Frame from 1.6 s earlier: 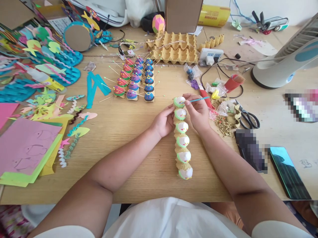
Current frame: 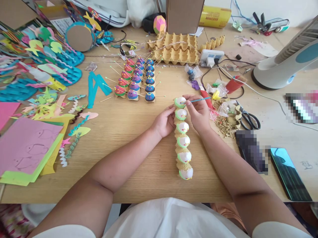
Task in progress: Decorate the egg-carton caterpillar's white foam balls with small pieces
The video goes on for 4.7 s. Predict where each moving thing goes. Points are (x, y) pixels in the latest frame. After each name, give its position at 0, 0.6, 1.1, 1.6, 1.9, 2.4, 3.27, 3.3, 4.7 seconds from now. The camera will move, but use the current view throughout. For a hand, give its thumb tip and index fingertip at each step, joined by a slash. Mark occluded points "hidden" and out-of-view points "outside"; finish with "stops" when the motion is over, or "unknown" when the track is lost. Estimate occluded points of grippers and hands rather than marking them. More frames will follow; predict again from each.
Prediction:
egg-carton strip with white and green balls: (183, 138) (183, 138) (183, 138) (182, 138) (181, 137) (180, 135) (179, 131) (179, 131) (179, 123)
left hand: (176, 107)/(179, 103) (176, 107)/(179, 102) (176, 107)/(179, 103) (176, 107)/(180, 102) (174, 107)/(179, 100) (173, 107)/(178, 102) (170, 104)/(176, 101) (170, 104)/(176, 102) (172, 102)/(178, 101)
right hand: (186, 102)/(187, 102) (186, 102)/(187, 101) (186, 102)/(187, 101) (188, 100)/(190, 100) (194, 97)/(195, 99) (193, 97)/(196, 99) (192, 103)/(191, 105) (192, 102)/(191, 105) (189, 99)/(191, 101)

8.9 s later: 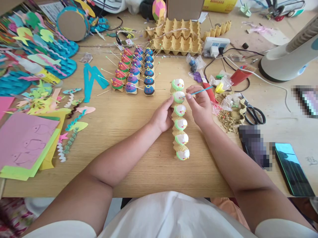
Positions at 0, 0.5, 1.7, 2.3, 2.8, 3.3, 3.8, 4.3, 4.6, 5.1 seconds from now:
right hand: (186, 94)/(188, 95) (186, 94)/(188, 95) (186, 95)/(186, 96) (185, 96)/(186, 96) (186, 95)/(187, 96) (186, 95)/(187, 96) (192, 91)/(193, 91) (191, 92)/(192, 93) (188, 94)/(189, 94) (193, 90)/(195, 92)

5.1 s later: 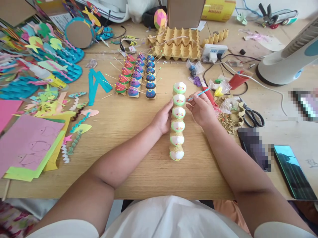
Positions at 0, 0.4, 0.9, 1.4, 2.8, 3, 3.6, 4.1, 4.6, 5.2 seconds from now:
egg-carton strip with white and green balls: (178, 120) (178, 120) (184, 114) (184, 111) (178, 111) stops
left hand: (174, 99)/(178, 101) (174, 98)/(179, 100) (176, 101)/(185, 98) (179, 101)/(186, 98) (172, 99)/(179, 100) (172, 99)/(179, 100) (173, 98)/(180, 101) stops
right hand: (193, 94)/(195, 96) (193, 97)/(193, 99) (201, 87)/(201, 95) (202, 88)/(200, 95) (188, 97)/(190, 99) stops

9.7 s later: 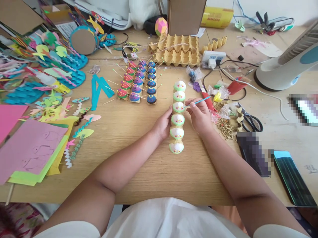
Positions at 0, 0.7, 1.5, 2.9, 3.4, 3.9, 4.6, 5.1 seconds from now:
thin blue sculpting tool: (199, 101) (200, 101) (200, 102) (195, 110) (195, 110) (199, 106) (196, 109) (199, 107)
right hand: (190, 103)/(192, 105) (192, 102)/(194, 106) (191, 104)/(194, 106) (184, 109)/(185, 111) (184, 109)/(185, 111) (190, 104)/(193, 107) (195, 108)/(194, 111) (198, 105)/(196, 108)

